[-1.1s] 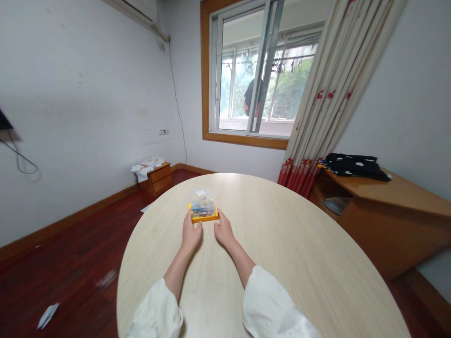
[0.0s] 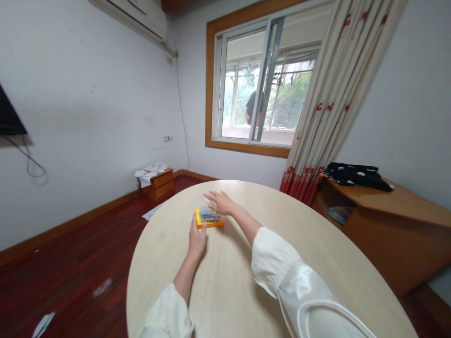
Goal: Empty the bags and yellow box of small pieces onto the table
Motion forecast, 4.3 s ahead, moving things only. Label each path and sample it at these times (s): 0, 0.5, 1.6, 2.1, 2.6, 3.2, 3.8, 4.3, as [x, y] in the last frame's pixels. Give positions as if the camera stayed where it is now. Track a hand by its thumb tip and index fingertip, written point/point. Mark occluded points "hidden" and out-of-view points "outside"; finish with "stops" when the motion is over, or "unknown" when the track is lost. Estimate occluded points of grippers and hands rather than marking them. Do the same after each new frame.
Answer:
small clear plastic case: [213, 201] [217, 202] [240, 259] [247, 253] [247, 256] [236, 247] [243, 253] [235, 251]
left hand: [203, 222]/[197, 212] [200, 221]/[198, 216] [231, 237]/[244, 239] [244, 244]/[246, 248] [247, 251]/[245, 244] [224, 235]/[229, 241] [243, 257]/[241, 244] [229, 241]/[227, 236]
right hand: [210, 206]/[203, 195] [214, 208]/[212, 197] [249, 244]/[242, 244] [248, 242]/[245, 249] [244, 249]/[244, 249] [247, 247]/[244, 249] [248, 253]/[246, 254] [247, 258]/[242, 252]

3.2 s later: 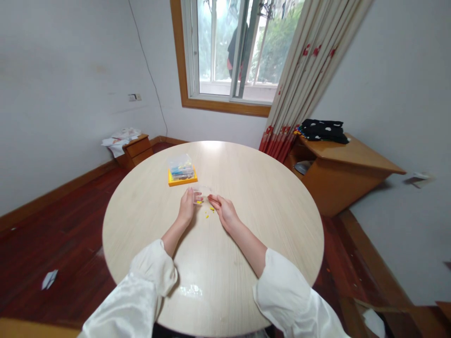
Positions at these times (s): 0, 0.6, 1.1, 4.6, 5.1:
small clear plastic case: [202, 195] [209, 199] [202, 199] [155, 193] [155, 193]
left hand: [191, 187]/[198, 192] [208, 202]/[208, 194] [196, 191]/[196, 189] [202, 225]/[175, 235] [188, 198]/[177, 206]
right hand: [214, 195]/[211, 197] [215, 199]/[212, 201] [214, 203]/[209, 199] [182, 171]/[181, 163] [184, 170]/[187, 160]

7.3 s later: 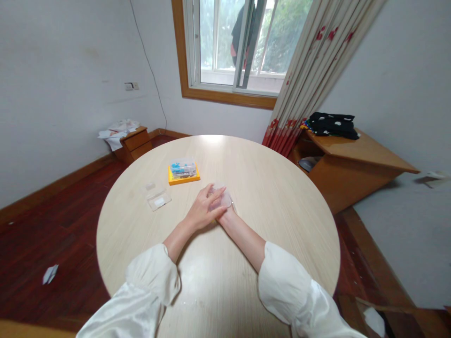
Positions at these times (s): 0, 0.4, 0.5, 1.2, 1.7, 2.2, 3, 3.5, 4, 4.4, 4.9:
clear plastic case for white pieces: [220, 197] [202, 185] [198, 184] [190, 187] [179, 190] [172, 187] [191, 184] stops
clear plastic case for blue pieces: [183, 166] [183, 166] [183, 166] [183, 166] [183, 166] [183, 166] [183, 166] [183, 167] [216, 171] [242, 174] [269, 184]
clear plastic case of dark pieces: [185, 174] [185, 174] [185, 174] [185, 174] [185, 174] [185, 174] [185, 174] [184, 173] [215, 178] [241, 182] [268, 192]
flat yellow box: [184, 178] [184, 178] [184, 178] [184, 178] [184, 178] [184, 178] [184, 178] [182, 177] [211, 182] [236, 186] [263, 197]
small blue pieces: [176, 167] [176, 167] [176, 167] [176, 167] [176, 167] [176, 167] [176, 167] [176, 168] [207, 171] [234, 174] [260, 183]
left hand: [224, 207]/[223, 188] [193, 181]/[197, 175] [184, 178]/[191, 175] [179, 182]/[187, 181] [175, 201]/[175, 193] [170, 198]/[173, 197] [156, 204]/[162, 203] [155, 203]/[161, 203] [156, 202]/[161, 201] [172, 195]/[177, 194] [183, 194]/[188, 187]

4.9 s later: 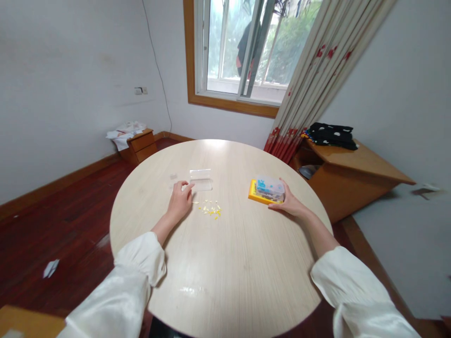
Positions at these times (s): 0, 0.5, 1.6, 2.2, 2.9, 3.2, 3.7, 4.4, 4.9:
clear plastic case for blue pieces: [270, 187] [269, 188] [269, 188] [269, 188] [268, 186] [245, 191] [225, 200] [218, 202] [222, 204]
small blue pieces: [261, 185] [261, 186] [261, 186] [261, 186] [261, 185] [237, 188] [221, 197] [220, 203] [224, 208]
left hand: [190, 192]/[194, 186] [213, 202]/[211, 194] [225, 215]/[224, 202] [223, 215]/[223, 206] [215, 204]/[218, 199] [221, 203]/[224, 198] [223, 202]/[223, 194] [219, 199]/[217, 196] [219, 199]/[218, 193]
right hand: [269, 206]/[280, 178] [275, 204]/[293, 189] [249, 217]/[245, 208] [254, 212]/[250, 203] [265, 191]/[269, 179] [245, 196]/[248, 182] [225, 204]/[225, 191] [220, 202]/[215, 197] [232, 190]/[226, 193]

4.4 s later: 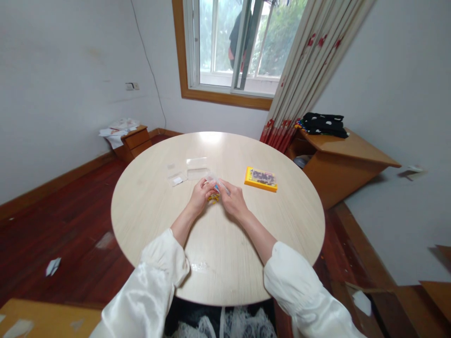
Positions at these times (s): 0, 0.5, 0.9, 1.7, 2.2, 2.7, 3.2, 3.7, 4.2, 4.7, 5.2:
clear plastic case for blue pieces: [216, 186] [219, 188] [222, 187] [220, 185] [213, 182] [223, 190] [210, 173] [209, 178] [211, 178] [206, 173] [226, 177]
small blue pieces: [217, 187] [221, 191] [222, 188] [223, 197] [221, 194] [218, 193] [219, 194] [218, 195] [211, 209] stops
left hand: [216, 182]/[214, 181] [216, 182]/[215, 178] [221, 187]/[219, 173] [224, 195]/[219, 170] [214, 187]/[210, 166] [220, 202]/[228, 178] [209, 189]/[202, 166] [208, 191]/[207, 169] [206, 190]/[204, 167] [199, 185]/[196, 166] [183, 182]/[185, 175]
right hand: [217, 185]/[212, 181] [228, 173]/[223, 178] [235, 177]/[228, 181] [223, 188]/[219, 183] [222, 186]/[218, 184] [221, 183]/[220, 185] [222, 186]/[217, 184] [216, 186]/[213, 185] [213, 186]/[209, 189] [206, 194]/[204, 191] [230, 184]/[226, 184]

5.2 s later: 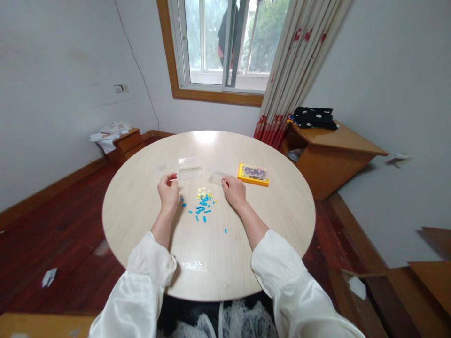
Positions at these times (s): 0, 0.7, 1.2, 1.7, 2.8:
left hand: [175, 183]/[176, 176] [199, 188]/[200, 185] [227, 219]/[216, 194] [211, 198]/[198, 185] [202, 178]/[206, 181]
right hand: [223, 181]/[219, 182] [222, 182]/[221, 175] [223, 181]/[221, 175] [251, 175]/[261, 165] [239, 172]/[252, 161]

